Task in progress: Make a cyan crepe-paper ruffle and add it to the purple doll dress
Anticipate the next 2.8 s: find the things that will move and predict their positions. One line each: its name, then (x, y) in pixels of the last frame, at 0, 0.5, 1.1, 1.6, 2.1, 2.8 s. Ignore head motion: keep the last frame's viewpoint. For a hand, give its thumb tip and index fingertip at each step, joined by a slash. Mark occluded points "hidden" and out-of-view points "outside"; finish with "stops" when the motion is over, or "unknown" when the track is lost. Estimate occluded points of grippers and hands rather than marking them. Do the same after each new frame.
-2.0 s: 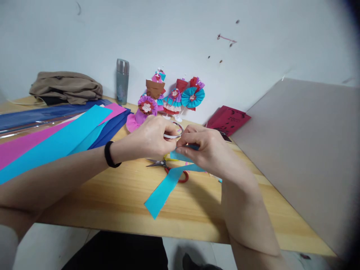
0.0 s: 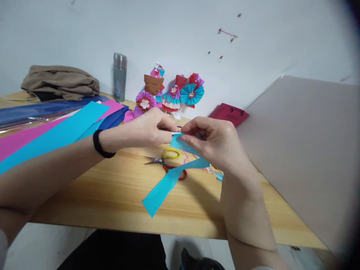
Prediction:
cyan crepe-paper strip: (194, 163) (194, 163) (195, 158) (190, 154) (191, 155) (191, 159)
white tape roll: (174, 130) (172, 130) (172, 124) (173, 124) stops
left hand: (175, 132)/(173, 145) (170, 137)/(166, 145) (167, 130)/(172, 138) (171, 129)/(170, 139) (173, 127)/(177, 137) (173, 124)/(172, 133)
right hand: (180, 137)/(182, 138) (178, 137)/(179, 139) (180, 133)/(185, 134) (181, 134)/(184, 136) (178, 131)/(181, 135) (182, 140)/(190, 143)

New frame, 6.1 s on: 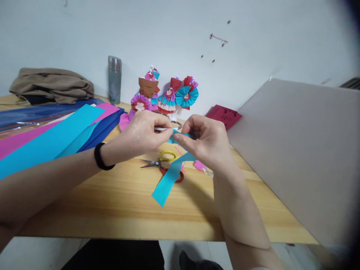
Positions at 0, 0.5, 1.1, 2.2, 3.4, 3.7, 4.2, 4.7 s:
cyan crepe-paper strip: (186, 157) (186, 157) (188, 156) (188, 154) (184, 154) (182, 156) (178, 163) (181, 156)
left hand: (170, 130)/(163, 140) (168, 130)/(164, 139) (169, 128)/(165, 137) (171, 130)/(164, 140) (170, 133)/(161, 142) (166, 132)/(156, 140) (164, 130)/(159, 141) (166, 125)/(160, 136)
right hand: (174, 135)/(185, 138) (175, 135)/(180, 139) (177, 134)/(184, 140) (177, 131)/(187, 136) (171, 134)/(172, 137) (168, 134)/(168, 133) (163, 137)/(166, 116) (172, 127)/(178, 129)

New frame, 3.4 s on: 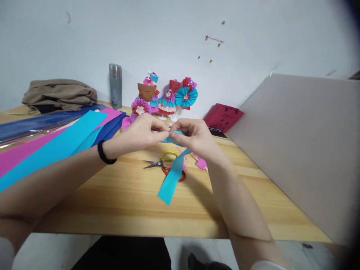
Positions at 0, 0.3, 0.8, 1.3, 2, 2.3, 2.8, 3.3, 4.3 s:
cyan crepe-paper strip: (183, 154) (181, 155) (177, 162) (180, 155) (182, 154) (183, 155) (183, 155) (185, 149) (181, 149)
white tape roll: (164, 130) (163, 130) (165, 129) (163, 123) stops
left hand: (169, 134)/(160, 143) (165, 133)/(155, 141) (163, 131)/(159, 142) (164, 127)/(159, 138) (167, 127)/(163, 138) stops
right hand: (169, 135)/(171, 138) (167, 135)/(167, 134) (162, 139)/(165, 118) (171, 128)/(176, 130) (170, 130)/(172, 134) (170, 130)/(173, 135) (170, 129)/(175, 136) (174, 128)/(180, 134) (171, 128)/(177, 129)

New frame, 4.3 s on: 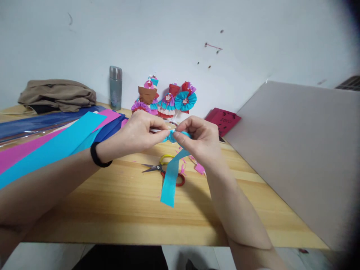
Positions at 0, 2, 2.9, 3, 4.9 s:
cyan crepe-paper strip: (182, 154) (182, 157) (182, 157) (182, 157) (178, 160)
right hand: (171, 133)/(178, 134) (173, 140)/(179, 142) (171, 139)/(179, 135) (170, 139)/(176, 134) (168, 144)/(172, 146)

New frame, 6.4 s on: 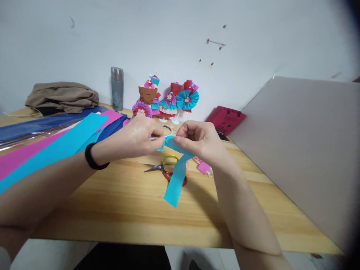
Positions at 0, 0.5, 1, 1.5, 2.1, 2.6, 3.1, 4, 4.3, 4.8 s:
cyan crepe-paper strip: (184, 157) (181, 159) (182, 158) (181, 160) (182, 157) (183, 156) (179, 157) (178, 159) stops
left hand: (159, 137)/(148, 142) (159, 137)/(150, 144) (159, 137)/(152, 146) (161, 136)/(150, 144) (167, 137)/(155, 148) (169, 140)/(163, 147) (163, 141)/(160, 148) (162, 137)/(154, 143) (161, 137)/(157, 143) (162, 138)/(158, 143)
right hand: (172, 139)/(180, 141) (171, 142)/(174, 144) (169, 138)/(178, 140) (170, 143)/(172, 145) (169, 143)/(176, 133) (169, 143)/(175, 140) (165, 144)/(168, 139) (167, 137)/(175, 140) (166, 142)/(173, 145) (167, 139)/(170, 144)

